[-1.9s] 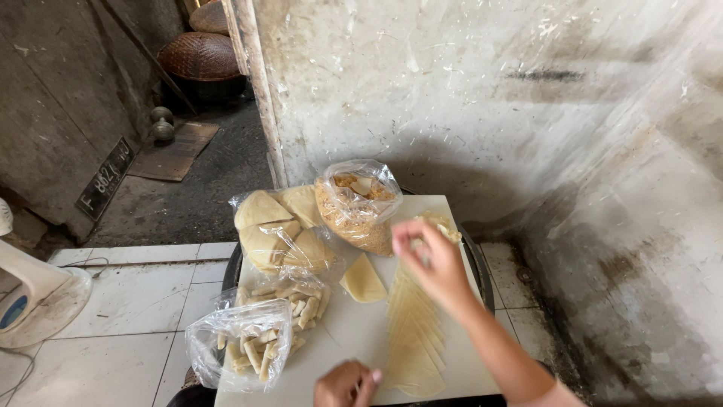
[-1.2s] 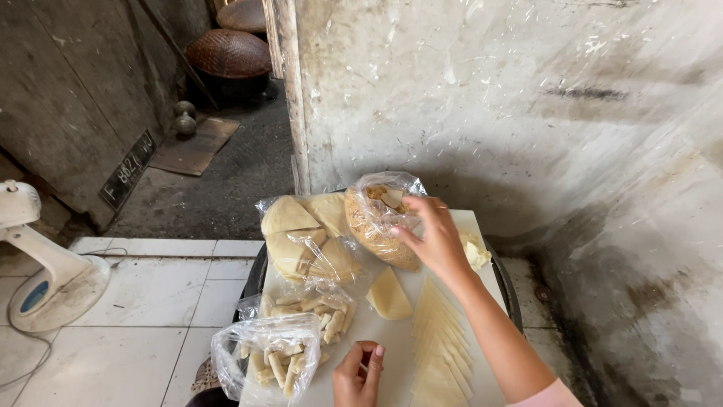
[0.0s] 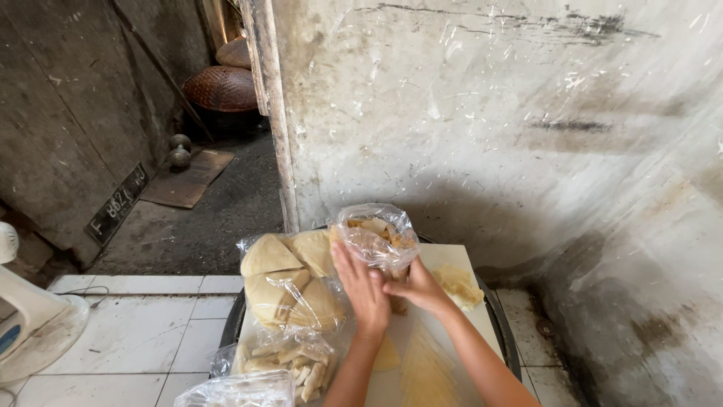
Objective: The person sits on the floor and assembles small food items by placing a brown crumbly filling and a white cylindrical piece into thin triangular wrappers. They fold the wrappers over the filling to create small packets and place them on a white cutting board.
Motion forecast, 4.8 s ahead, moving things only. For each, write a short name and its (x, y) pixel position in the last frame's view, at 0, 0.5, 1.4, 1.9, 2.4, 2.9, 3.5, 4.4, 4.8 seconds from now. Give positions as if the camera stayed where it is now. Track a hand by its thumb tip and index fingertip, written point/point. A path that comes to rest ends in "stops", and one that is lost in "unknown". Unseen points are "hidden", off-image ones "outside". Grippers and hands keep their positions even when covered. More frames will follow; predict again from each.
left hand: (372, 268)/(346, 240) (351, 263)/(328, 247) (388, 268)/(378, 250) (374, 265)/(361, 246) (361, 258)/(362, 234) (352, 255)/(333, 237) (366, 264)/(372, 251) (365, 271)/(370, 272) (368, 272)/(371, 274)
right hand: (390, 279)/(400, 237) (386, 259)/(390, 241) (382, 260)/(377, 241) (412, 258)/(410, 238) (438, 231)/(438, 207) (433, 220)/(418, 218) (405, 233)/(403, 220) (384, 219)/(375, 216) (391, 227)/(389, 221)

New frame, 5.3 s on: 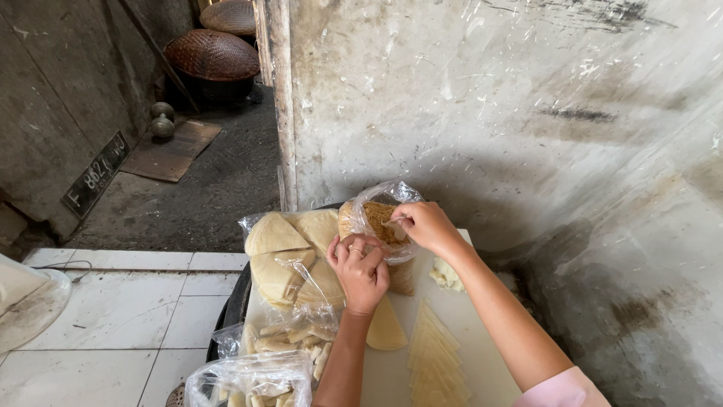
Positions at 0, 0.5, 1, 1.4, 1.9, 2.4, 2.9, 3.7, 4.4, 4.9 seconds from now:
small pale scoop piece: (395, 224) (396, 230) (399, 229) (422, 232) (442, 400) (461, 395) (479, 389) (496, 394) stops
left hand: (379, 256)/(383, 258) (379, 258)/(386, 255) (378, 258)/(385, 257) (376, 257)/(377, 247) (415, 345)/(436, 332) outside outside outside outside outside
right hand: (401, 221)/(395, 216) (401, 230)/(393, 227) (407, 225)/(401, 223) (431, 230)/(425, 228) (448, 389)/(438, 387) outside (483, 391)/(479, 370) outside outside outside

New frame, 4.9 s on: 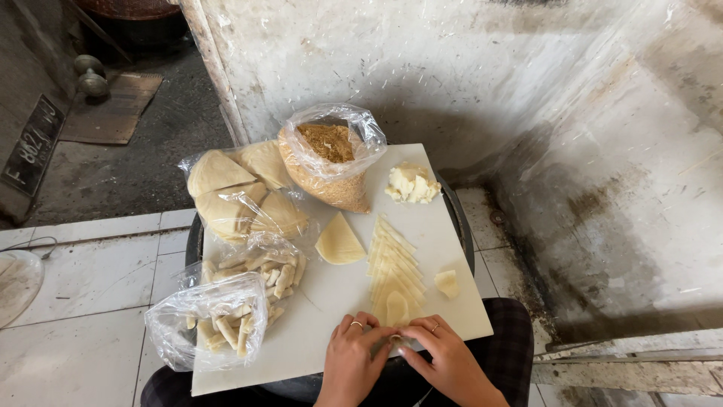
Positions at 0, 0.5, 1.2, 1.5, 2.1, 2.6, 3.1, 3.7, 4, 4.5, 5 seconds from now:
clear bag of finished rolls: (228, 304) (228, 304) (228, 304) (228, 304) (228, 304) (228, 304) (228, 304) (228, 304) (228, 304) (228, 304) (228, 282)
thin triangular wrapper: (396, 324) (397, 318) (394, 317) (396, 318) (396, 322) (393, 318) (389, 312) (371, 297) hidden hidden hidden
left hand: (386, 344)/(392, 328) (392, 326)/(385, 325) (390, 325)/(384, 319) (389, 319)/(380, 319) (392, 323)/(383, 321) (391, 326)/(383, 322) (375, 319)/(362, 308) (374, 328)/(362, 309) (372, 328)/(361, 307) (234, 350)/(189, 361) (161, 305)/(169, 307)
right hand: (403, 350)/(403, 329) (403, 325)/(412, 313) (404, 325)/(407, 318) (404, 321)/(410, 316) (402, 323)/(407, 318) (409, 324)/(403, 315) (420, 330)/(395, 299) (380, 309)/(385, 297) (257, 336)/(248, 329) (252, 333)/(271, 280) (283, 248)/(284, 209)

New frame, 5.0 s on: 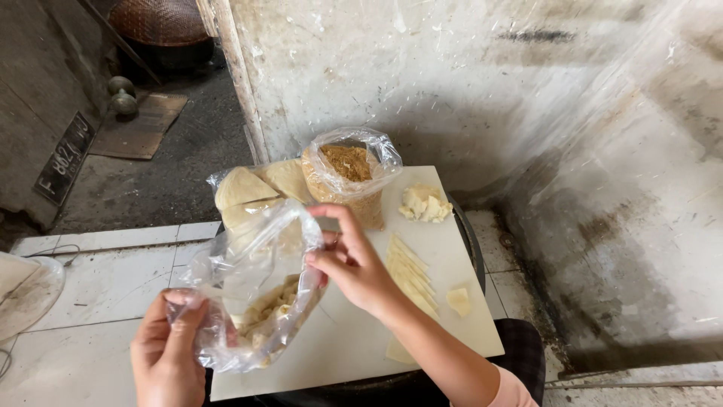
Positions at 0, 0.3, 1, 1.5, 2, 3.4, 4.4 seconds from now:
clear bag of brown filling: (349, 175) (349, 175) (349, 175) (350, 183) (341, 182) (297, 186) (294, 187)
clear bag of finished rolls: (258, 292) (297, 326) (314, 324) (314, 334) (316, 329) (316, 329) (344, 319)
clear bag of triangular wrappers: (260, 194) (260, 194) (260, 194) (260, 194) (260, 194) (249, 240) (251, 248)
left hand: (195, 310)/(203, 313) (264, 302)/(263, 307) (279, 320)/(278, 320) (281, 334)/(278, 329) (250, 324)/(246, 313) (269, 300)/(272, 291) (314, 328)/(288, 305)
right hand: (313, 261)/(314, 223) (323, 288)/(320, 251) (353, 296)/(353, 261) (363, 215)/(370, 178) (352, 216)/(354, 179) (316, 220)/(320, 177) (364, 273)/(355, 264)

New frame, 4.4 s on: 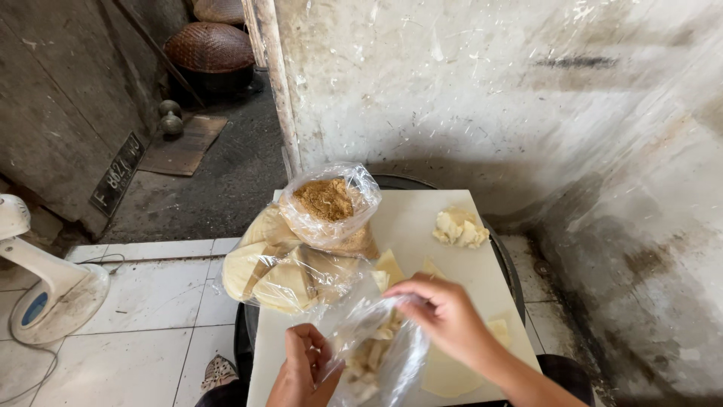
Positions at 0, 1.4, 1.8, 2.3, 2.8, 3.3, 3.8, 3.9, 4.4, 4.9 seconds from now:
clear bag of finished rolls: (373, 348) (415, 204) stops
small pale scoop piece: (498, 331) (498, 331) (498, 331) (498, 331) (498, 331) (498, 331) (495, 335) (494, 338) (355, 201) (347, 206)
left hand: (342, 356)/(317, 330) (406, 336)/(399, 331) (428, 381)/(412, 371) (431, 378)/(419, 375) (435, 386)/(417, 370) (437, 390)/(419, 373) (438, 384)/(420, 377) (436, 384)/(422, 380) (440, 382)/(423, 375) (439, 387)/(425, 382)
right hand: (396, 304)/(386, 293) (493, 283)/(505, 265) (487, 344)/(489, 339) (371, 235)/(370, 232) (322, 189)/(318, 189) (447, 230)/(446, 225) (499, 336)/(503, 327) (499, 334)/(502, 329) (368, 197)/(367, 193) (348, 195)/(346, 196)

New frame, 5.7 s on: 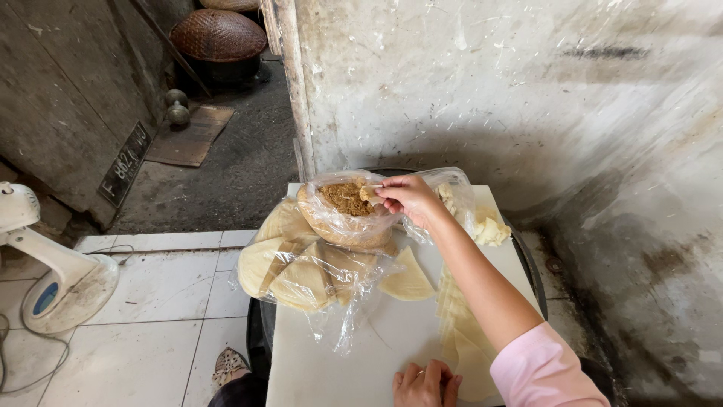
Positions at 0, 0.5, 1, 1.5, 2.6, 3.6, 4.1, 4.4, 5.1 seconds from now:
small pale scoop piece: (371, 194) (443, 267) (484, 374) (501, 379) (520, 351) stops
left hand: (455, 378)/(444, 378) (456, 386)/(442, 375) (458, 381)/(445, 373) (455, 383)/(443, 371) outside/(453, 383) (460, 381)/(453, 369) (462, 370)/(450, 369) (463, 373)/(456, 372) (458, 360)/(448, 361)
right hand: (377, 191)/(376, 191) (454, 264)/(447, 263) (485, 363)/(480, 358) (502, 381)/(497, 365) (478, 394)/(485, 378) (476, 380)/(478, 369) (473, 374)/(487, 362) (472, 373)/(486, 363) (473, 373)/(477, 366)

